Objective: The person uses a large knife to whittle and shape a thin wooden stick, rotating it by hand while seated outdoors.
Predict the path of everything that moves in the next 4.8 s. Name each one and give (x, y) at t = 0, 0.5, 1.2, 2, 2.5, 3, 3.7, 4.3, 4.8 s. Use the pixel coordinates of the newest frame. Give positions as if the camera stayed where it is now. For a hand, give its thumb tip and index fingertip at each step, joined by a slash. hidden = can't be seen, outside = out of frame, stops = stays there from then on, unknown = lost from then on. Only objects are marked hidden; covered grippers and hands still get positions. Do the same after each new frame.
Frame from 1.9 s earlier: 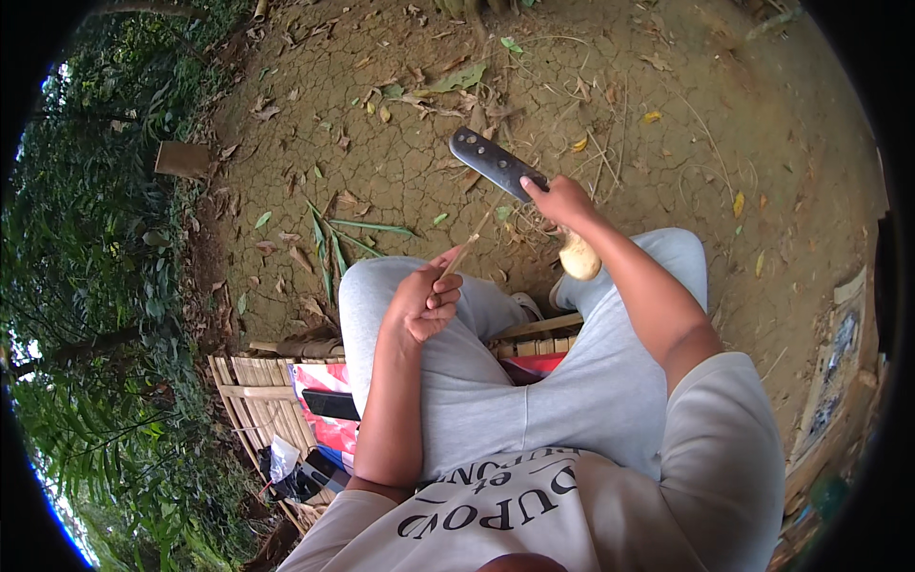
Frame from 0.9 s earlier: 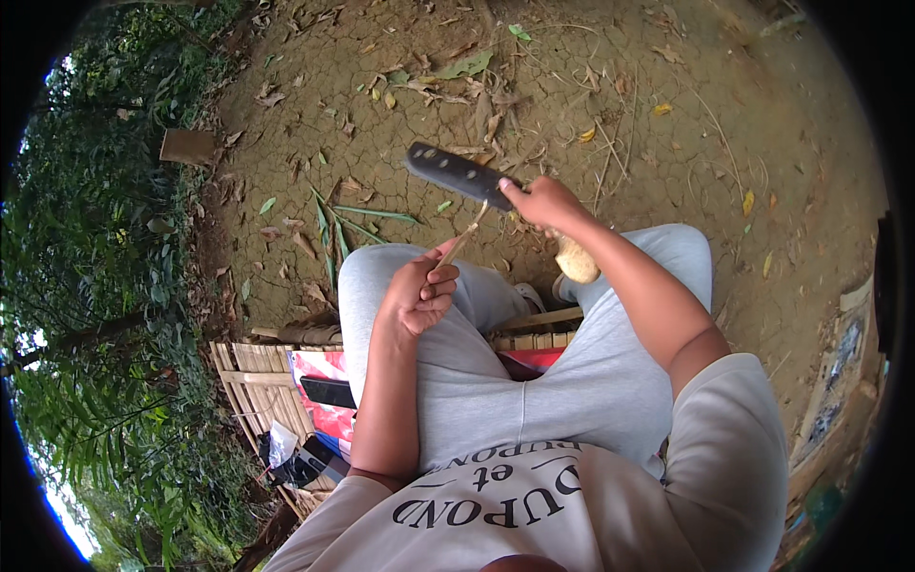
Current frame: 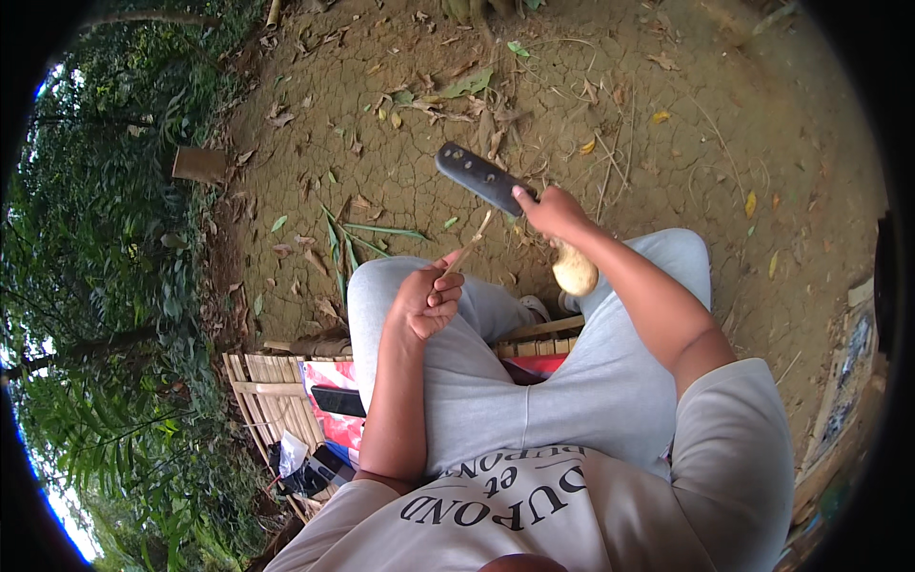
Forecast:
large knife with wooden handle: (512, 197) (478, 229) (510, 212) (539, 156) (510, 194) (500, 205) (495, 209) (514, 192) (483, 231)
right hand: (517, 191)/(539, 223) (478, 225)/(522, 252) (502, 193)/(515, 234) (529, 154)/(532, 173) (503, 206)/(520, 217) (500, 209)/(529, 227) (494, 209)/(521, 239) (512, 185)/(532, 216) (495, 205)/(510, 250)

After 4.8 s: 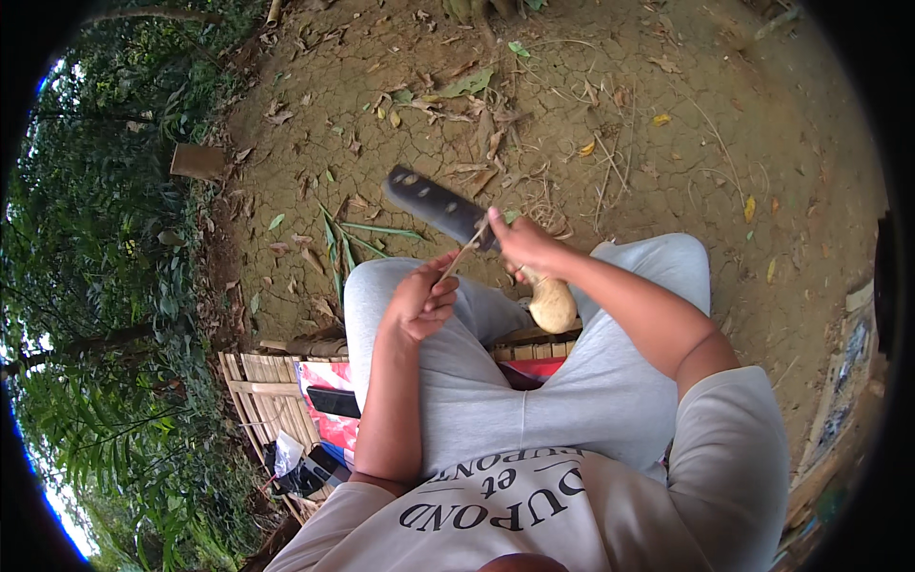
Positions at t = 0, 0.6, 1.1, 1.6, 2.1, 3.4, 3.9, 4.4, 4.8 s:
large knife with wooden handle: (482, 232) (494, 237) (537, 181) (530, 182) (532, 183) (492, 204) (511, 187) (488, 215) (480, 224)
right hand: (495, 206)/(510, 251) (479, 211)/(499, 256) (576, 154)/(534, 192) (525, 183)/(547, 207) (528, 186)/(550, 210) (491, 210)/(517, 232) (506, 185)/(529, 213) (486, 216)/(510, 244) (479, 222)/(501, 252)

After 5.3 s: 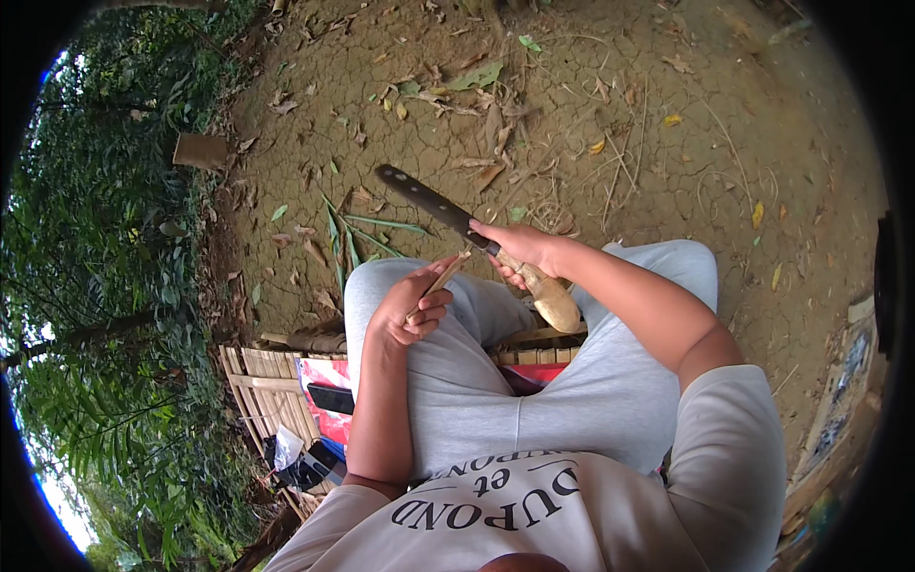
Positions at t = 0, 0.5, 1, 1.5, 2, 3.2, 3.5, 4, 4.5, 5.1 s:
large knife with wooden handle: (480, 239) (536, 184) (551, 193) (586, 212) (595, 199) (585, 194) (585, 197) (573, 203) stops
thin wooden stick: (446, 273) (456, 256) (475, 248) (487, 283) (498, 278) (459, 272) (467, 267) (458, 262) (472, 257) (468, 266)
left hand: (435, 268)/(457, 258) (438, 265)/(460, 253) (452, 261)/(476, 260) (484, 281)/(480, 278) (508, 282)/(495, 281) (464, 255)/(457, 262) (467, 255)/(464, 263) (460, 248)/(473, 255) (476, 249)/(486, 244) (476, 246)/(497, 251)
right hand: (472, 224)/(502, 261) (546, 149)/(531, 197) (544, 183)/(545, 208) (576, 212)/(575, 218) (585, 206)/(586, 206) (576, 197)/(577, 201) (574, 200)/(577, 205) (563, 211)/(564, 214) stops

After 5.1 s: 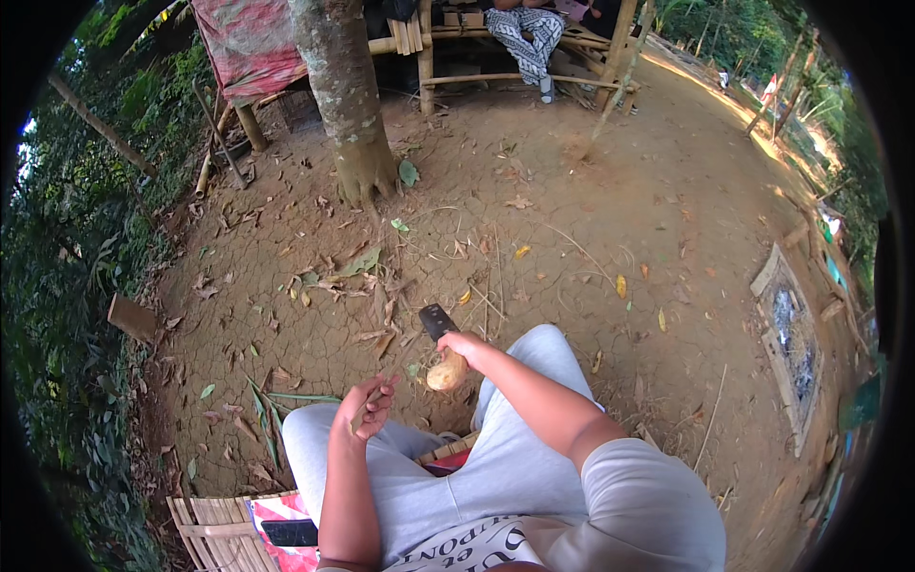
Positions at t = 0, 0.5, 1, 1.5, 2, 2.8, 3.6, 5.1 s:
large knife with wooden handle: (445, 339) (427, 338) (410, 351) (406, 351) (401, 351) (422, 342) (410, 358) (432, 324)
left hand: (380, 375)/(396, 377) (368, 372)/(385, 374) (364, 379)/(385, 377) (366, 378)/(388, 377) (366, 376)/(382, 379) (386, 398)/(397, 395) (368, 387)/(382, 380) (388, 376)/(404, 377)
right hand: (438, 347)/(442, 350) (431, 355)/(434, 351) (426, 372)/(425, 366) (434, 368)/(426, 356) (432, 365)/(422, 353) (449, 353)/(452, 351) (437, 354)/(440, 349) (419, 335)/(418, 340)

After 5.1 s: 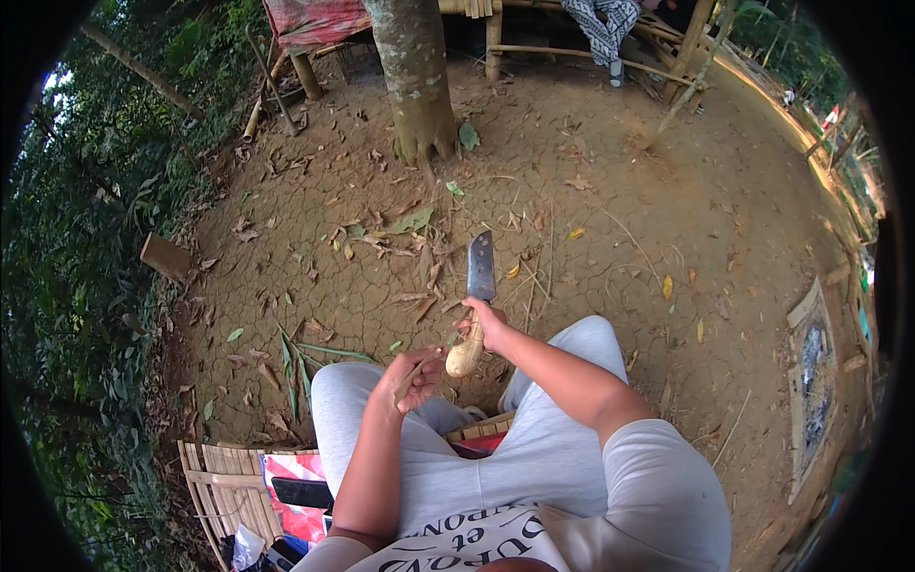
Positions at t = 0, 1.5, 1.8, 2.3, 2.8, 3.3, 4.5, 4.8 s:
large knife with wooden handle: (479, 297) (463, 318) (444, 343) (436, 343) (450, 330) (463, 312) (484, 303) (484, 309)
thin wooden stick: (426, 363) (398, 369) (400, 384) (402, 373) stops
left hand: (428, 347)/(445, 351) (406, 359)/(415, 352) (416, 361)/(427, 356) (408, 364)/(417, 359) (407, 362)/(413, 356) (406, 365)/(417, 358) stops
right hand: (464, 307)/(462, 312) (489, 332)/(495, 328) (476, 342)/(478, 336) (472, 343)/(477, 340) (473, 336)/(480, 331) (484, 325)/(488, 322) (506, 317)/(507, 314) (508, 315)/(509, 312)

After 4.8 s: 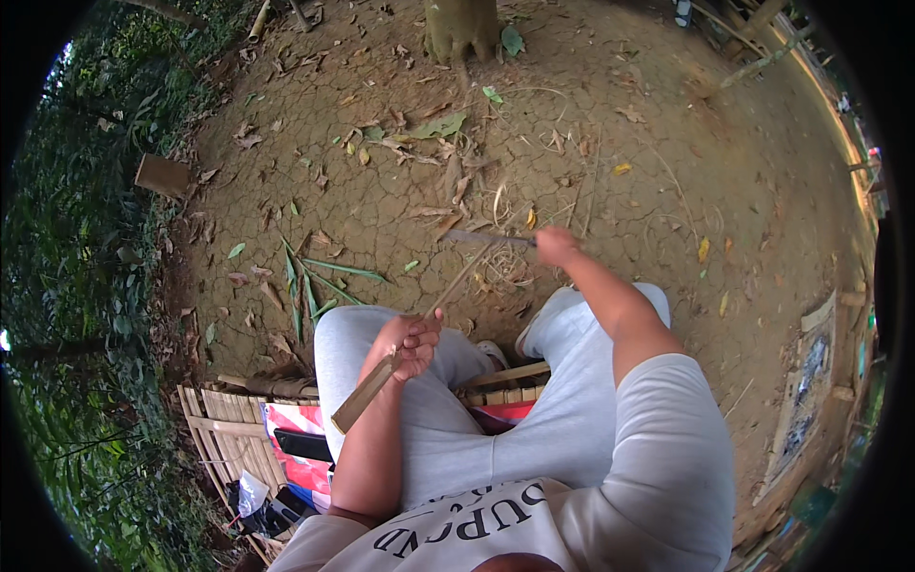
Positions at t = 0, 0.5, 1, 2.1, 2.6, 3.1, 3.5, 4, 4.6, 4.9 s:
large knife with wooden handle: (515, 240) (519, 237) (522, 239) (532, 225) (590, 190) (599, 181) (716, 189) (600, 223) (548, 248) (539, 258)
thin wooden stick: (425, 320) (417, 324) (423, 331) (438, 389) (476, 396) (469, 422) (386, 407) (458, 326) (454, 349) (451, 338)
left hand: (429, 322)/(440, 315) (419, 323)/(431, 318) (422, 322)/(434, 323) (436, 374)/(451, 383) (428, 436)/(443, 444) (418, 478)/(419, 490) (328, 493)/(329, 505) (445, 338)/(453, 348) (471, 324)/(479, 335) (469, 311)/(476, 321)
right hand: (541, 251)/(542, 248) (546, 247)/(548, 243) (547, 241)/(547, 244) (578, 224)/(577, 220) (623, 218)/(628, 214) (631, 217)/(630, 211) (713, 195)/(713, 194) (578, 225)/(580, 225) (527, 260)/(532, 263) (528, 275)/(532, 274)

